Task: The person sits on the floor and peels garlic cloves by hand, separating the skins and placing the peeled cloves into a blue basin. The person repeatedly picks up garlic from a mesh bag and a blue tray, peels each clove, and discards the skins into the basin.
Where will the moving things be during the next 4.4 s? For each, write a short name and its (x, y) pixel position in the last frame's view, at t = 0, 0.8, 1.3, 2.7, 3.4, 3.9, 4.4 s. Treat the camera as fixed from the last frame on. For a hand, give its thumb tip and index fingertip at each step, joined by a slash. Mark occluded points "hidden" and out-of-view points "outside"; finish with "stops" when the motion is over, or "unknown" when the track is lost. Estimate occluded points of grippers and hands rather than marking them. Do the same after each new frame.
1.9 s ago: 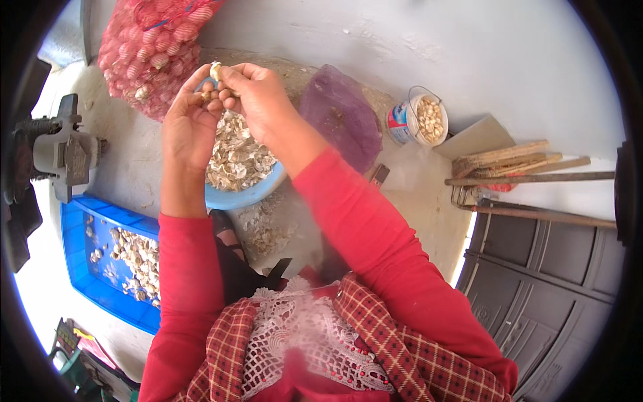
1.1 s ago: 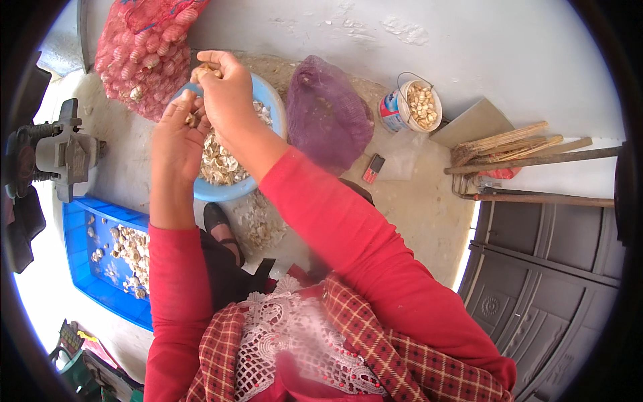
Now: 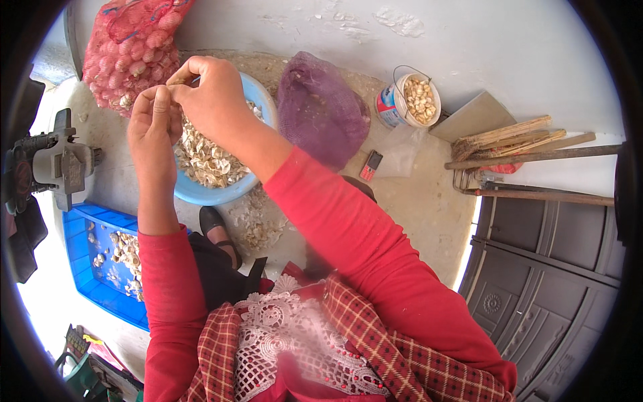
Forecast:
garlic clove: (166, 91) (164, 94) (168, 87) (144, 102) (154, 94) (156, 90) (151, 100)
handful of garlic cloves: hidden (164, 117) hidden (144, 119) hidden hidden (156, 119)
left hand: (160, 90)/(170, 92) (149, 90)/(164, 84) (161, 87)/(167, 84) (134, 96)/(144, 95) (142, 91)/(151, 98) (147, 90)/(155, 96) (144, 91)/(156, 94)
right hand: (170, 89)/(174, 89) (167, 89)/(174, 90) (169, 72)/(174, 80) (154, 103)/(158, 102) (162, 98)/(168, 98) (165, 95)/(168, 93) (159, 103)/(163, 101)

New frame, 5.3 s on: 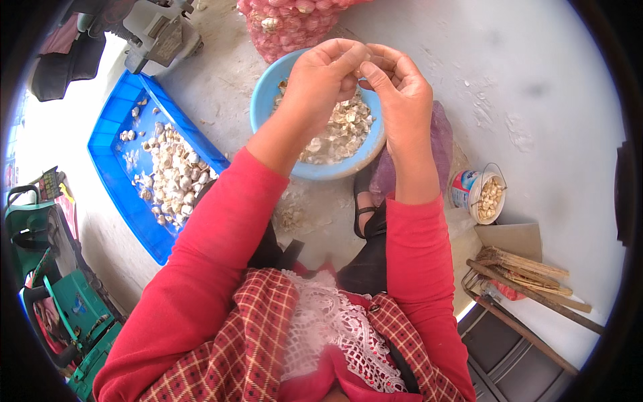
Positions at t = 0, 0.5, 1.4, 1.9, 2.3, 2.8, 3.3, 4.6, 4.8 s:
garlic clove: (362, 68) (369, 64) (395, 80) (372, 61) (372, 65) (398, 75) (401, 77) (387, 87) (387, 88)
handful of garlic cloves: hidden hidden (337, 59) (346, 66) (350, 67) (351, 65) hidden hidden hidden
left hand: (361, 47)/(369, 54) (359, 50)/(367, 58) (356, 53)/(362, 48) (366, 59)/(370, 54) (373, 68)/(375, 60) (374, 58)/(372, 55) (377, 62)/(383, 56) (347, 53)/(353, 45) (350, 47)/(351, 44)
right hand: (367, 65)/(367, 52) (362, 69)/(363, 53) (411, 64)/(396, 63) (375, 61)/(373, 61) (379, 59)/(379, 63) (405, 58)/(393, 56) (407, 63)/(397, 64) (394, 63)/(386, 58) (393, 63)/(384, 58)

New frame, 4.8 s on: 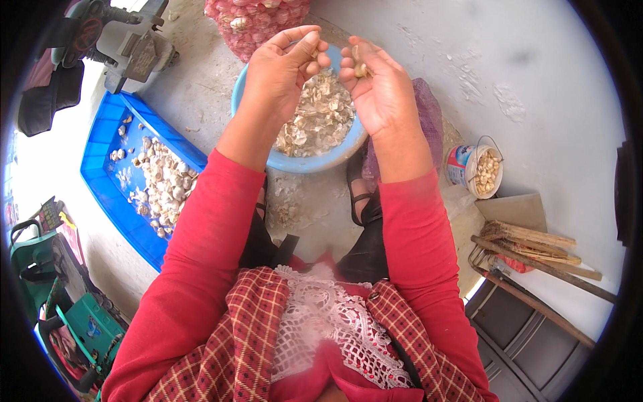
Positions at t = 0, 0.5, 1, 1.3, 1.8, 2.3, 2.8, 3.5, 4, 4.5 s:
garlic clove: hidden (339, 49) (331, 43) (332, 40) (331, 43) (311, 30) (312, 31) (326, 41) (328, 35) (329, 36)
left hand: (314, 34)/(317, 31) (330, 43)/(334, 41) (326, 39)/(325, 39) (323, 39)/(325, 40) (321, 38)/(331, 36) (305, 29)/(324, 27) (304, 27)/(325, 30) (319, 35)/(336, 20) (326, 40)/(337, 22) (324, 44)/(335, 26)
right hand: (362, 43)/(353, 40) (351, 36)/(342, 36) (335, 38)/(335, 39) (336, 38)/(338, 46) (346, 30)/(341, 41) (346, 33)/(338, 37) (348, 30)/(341, 41) (342, 32)/(331, 43) (345, 35)/(337, 42) (342, 36)/(337, 42)

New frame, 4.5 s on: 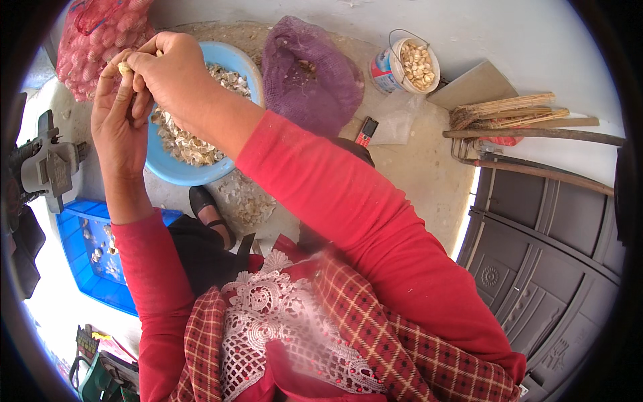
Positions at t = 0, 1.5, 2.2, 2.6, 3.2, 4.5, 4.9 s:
left hand: (125, 78)/(130, 52) (111, 80)/(120, 58) (123, 77)/(123, 57) (124, 81)/(124, 57) (113, 83)/(122, 56) (123, 82)/(130, 58) (115, 77)/(127, 57)
right hand: (130, 60)/(133, 67) (125, 60)/(123, 77) (124, 61)/(131, 72) (124, 57)/(122, 76) (119, 63)/(120, 75) (126, 65)/(127, 76) (126, 66)/(123, 80)

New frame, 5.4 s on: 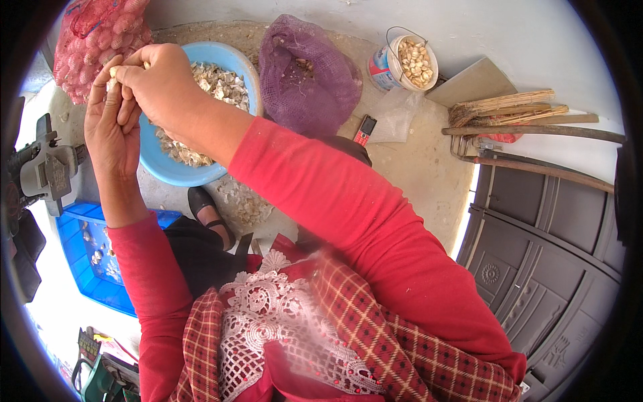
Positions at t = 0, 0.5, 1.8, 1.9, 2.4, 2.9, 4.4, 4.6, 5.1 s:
garlic clove: (115, 73) (121, 79) (115, 80) (115, 79) (117, 74) (103, 88) (110, 97) (115, 101) (124, 104)
left hand: (113, 84)/(119, 59) (122, 81)/(126, 56) (115, 83)/(119, 61) (116, 82)/(119, 60) (116, 80)/(122, 55) (107, 87)/(118, 58) (94, 95)/(115, 95) (97, 93)/(121, 69) (104, 93)/(128, 64)
right hand: (118, 70)/(117, 80) (118, 68)/(120, 79) (118, 67)/(114, 85) (119, 64)/(116, 82) (125, 58)/(125, 76) (114, 75)/(115, 88) (127, 85)/(123, 87) (119, 115)/(123, 103) (122, 103)/(131, 104)

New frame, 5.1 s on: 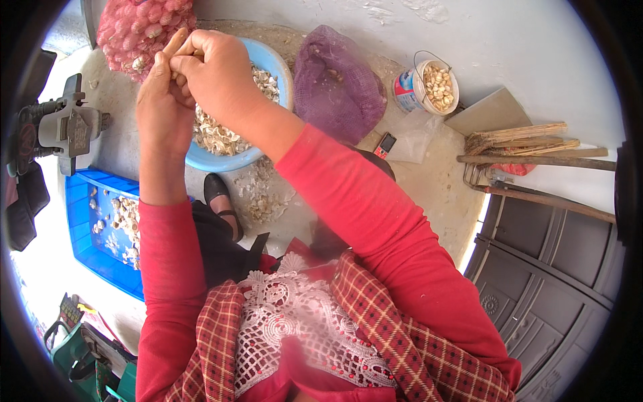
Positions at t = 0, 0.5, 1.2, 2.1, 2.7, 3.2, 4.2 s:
garlic clove: (173, 68) (192, 56) (190, 51) (196, 45) (200, 47) (213, 23) (207, 40)
handful of garlic cloves: hidden (185, 81) hidden (227, 41) (234, 44) (240, 46) (243, 43)
left hand: (158, 53)/(183, 35) (175, 49)/(192, 36) (170, 46)/(197, 36) (186, 48)/(196, 42) (189, 48)/(194, 42) (166, 51)/(174, 40) (182, 42)/(199, 39)
right hand: (173, 66)/(180, 69) (196, 32)/(197, 42) (223, 15)/(222, 21) (194, 46)/(203, 43) (196, 43)/(203, 43) (215, 16)/(213, 19) (234, 13)/(226, 29)

